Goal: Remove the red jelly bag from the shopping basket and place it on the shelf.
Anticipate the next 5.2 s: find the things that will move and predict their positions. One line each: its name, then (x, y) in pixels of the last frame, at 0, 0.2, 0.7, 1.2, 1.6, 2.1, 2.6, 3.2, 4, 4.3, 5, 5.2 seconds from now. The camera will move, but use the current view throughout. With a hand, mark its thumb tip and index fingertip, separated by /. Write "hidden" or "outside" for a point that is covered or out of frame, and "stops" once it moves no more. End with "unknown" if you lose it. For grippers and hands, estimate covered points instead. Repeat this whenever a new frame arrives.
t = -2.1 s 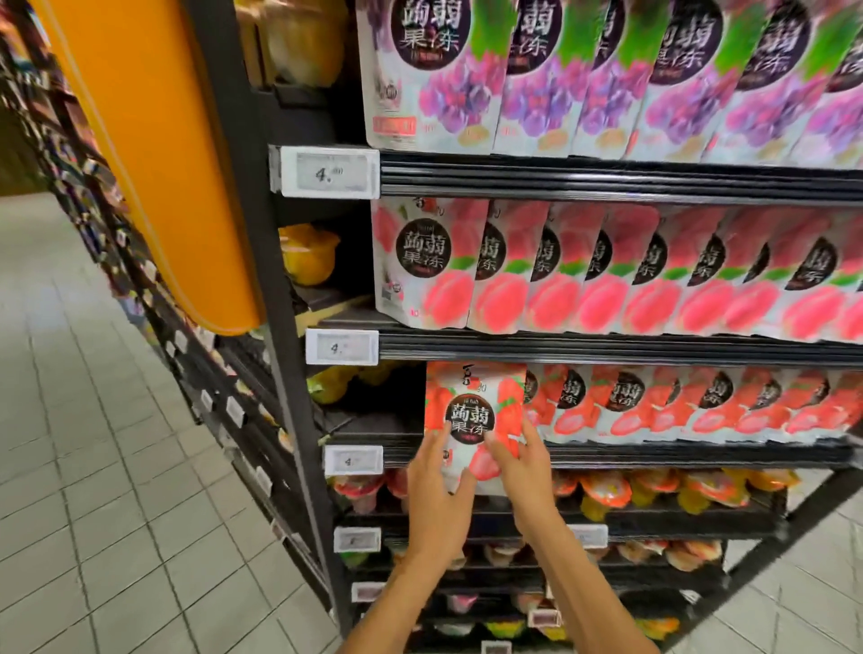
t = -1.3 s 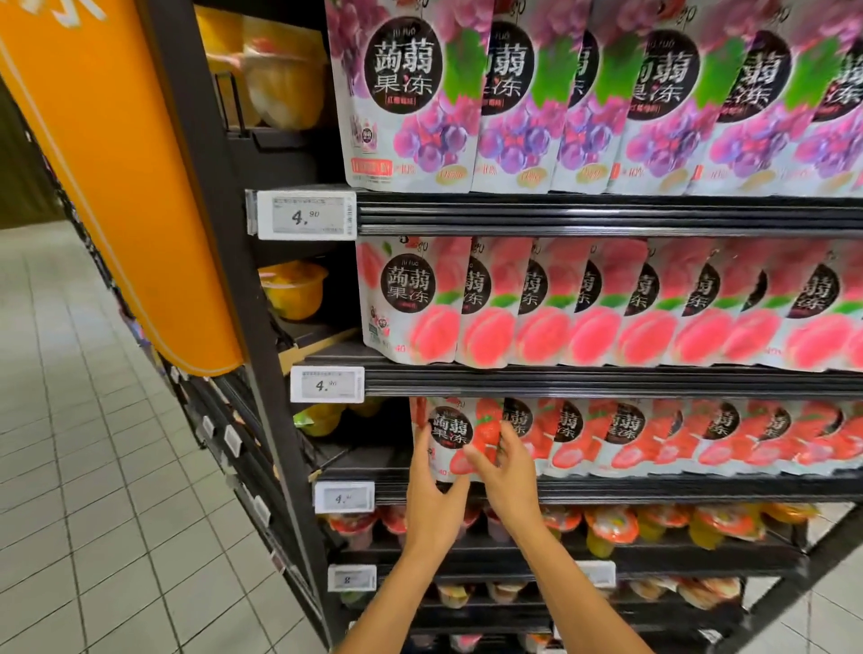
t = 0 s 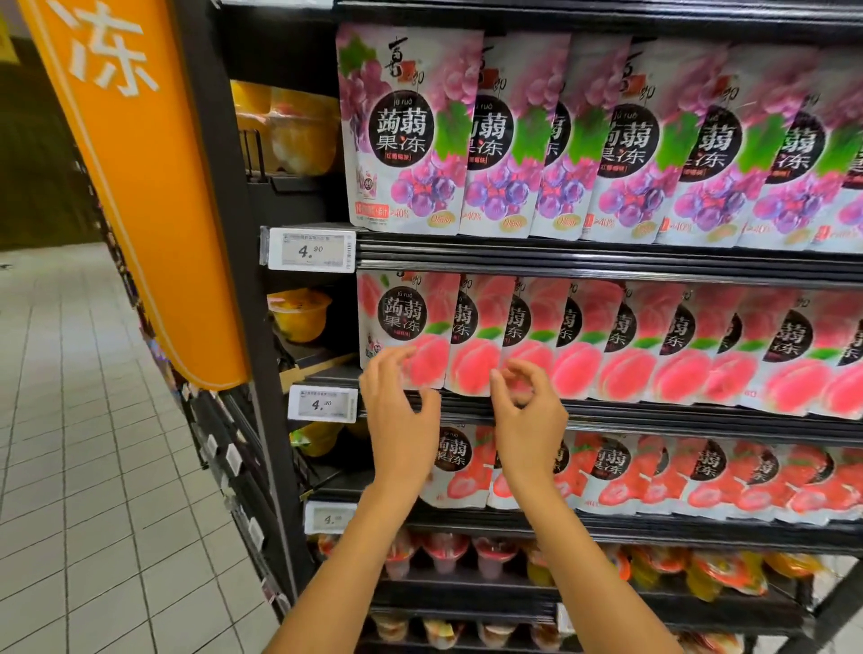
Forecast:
left hand: (424, 385)/(422, 351) (439, 389)/(433, 348) (494, 413)/(500, 375) (536, 429)/(551, 396) (556, 434)/(573, 399) (583, 435)/(598, 399) (614, 436)/(623, 399) (649, 448)/(660, 412) (729, 454)/(736, 416) (756, 448)/(766, 410) (801, 463)/(814, 430) (800, 457)/(812, 424)
right hand: (496, 370)/(504, 362) (496, 366)/(497, 364) (550, 362)/(548, 369) (595, 367)/(595, 370) (601, 361)/(595, 374) (644, 363)/(644, 372) (670, 366)/(671, 375) (710, 382)/(704, 389) (770, 380)/(761, 385) (843, 386)/(839, 387) outside outside

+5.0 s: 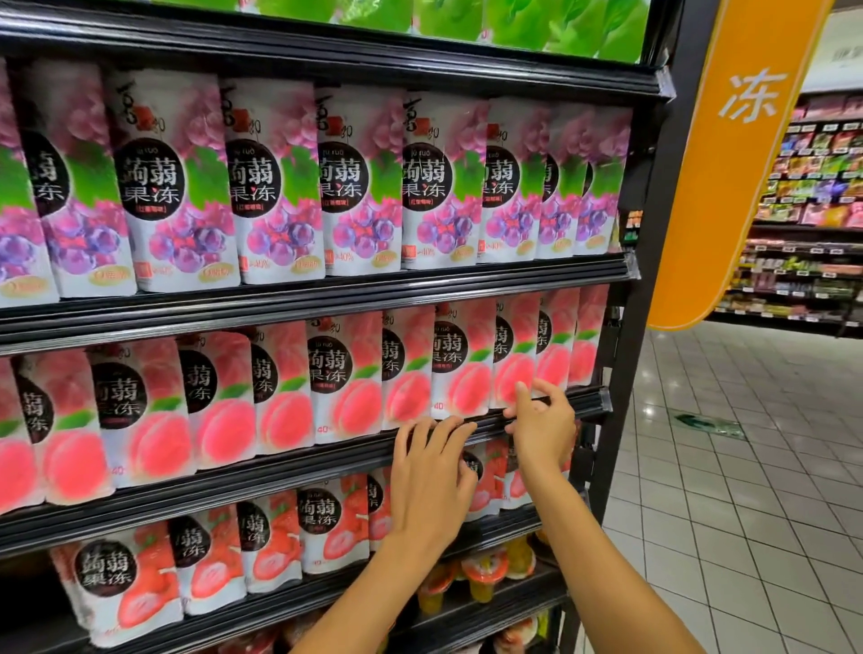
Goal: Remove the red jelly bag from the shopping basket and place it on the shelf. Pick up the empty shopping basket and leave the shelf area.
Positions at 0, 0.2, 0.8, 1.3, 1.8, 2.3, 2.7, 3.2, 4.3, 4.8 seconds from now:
left hand: (462, 465)/(471, 430) (462, 459)/(471, 423) (493, 451)/(506, 419) (488, 460)/(504, 427) (415, 565)/(435, 529) outside outside outside unknown
right hand: (527, 380)/(532, 379) (536, 380)/(535, 380) (570, 375)/(570, 373) (574, 376)/(575, 375) (497, 498)/(497, 503) outside outside outside outside outside

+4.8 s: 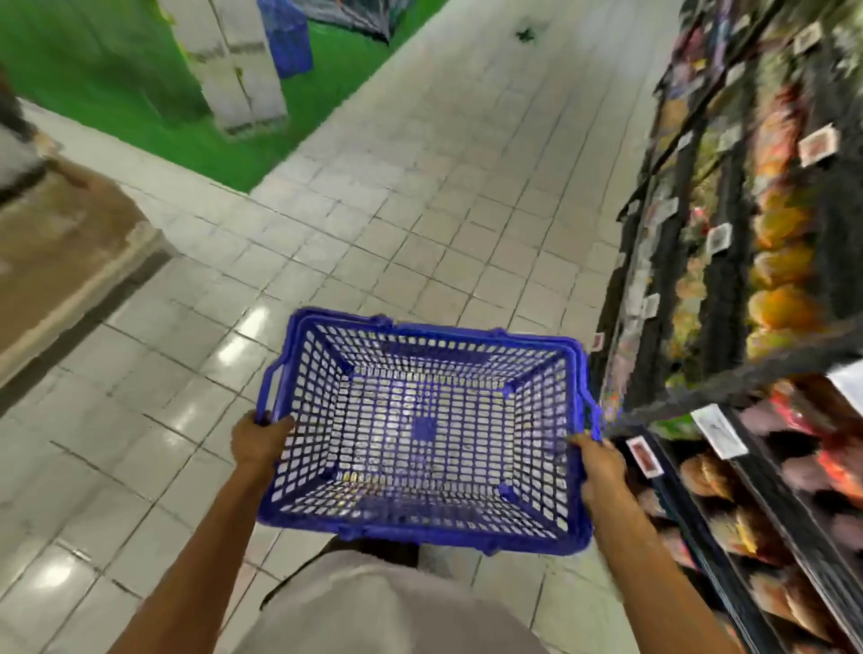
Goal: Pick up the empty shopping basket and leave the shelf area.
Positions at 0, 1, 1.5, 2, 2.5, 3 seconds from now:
blue plastic shopping basket: (426, 432) (338, 160) (280, 77) (244, 28) (190, 19) (183, 82)
left hand: (297, 418)/(279, 418) (245, 191)/(234, 196) (202, 113)/(195, 121) (185, 65)/(179, 69) (146, 56)/(146, 65) (144, 113)/(147, 112)
right hand: (568, 440)/(574, 430) (420, 120)/(427, 130) (348, 37)/(355, 43) outside outside (217, 51)/(216, 47)

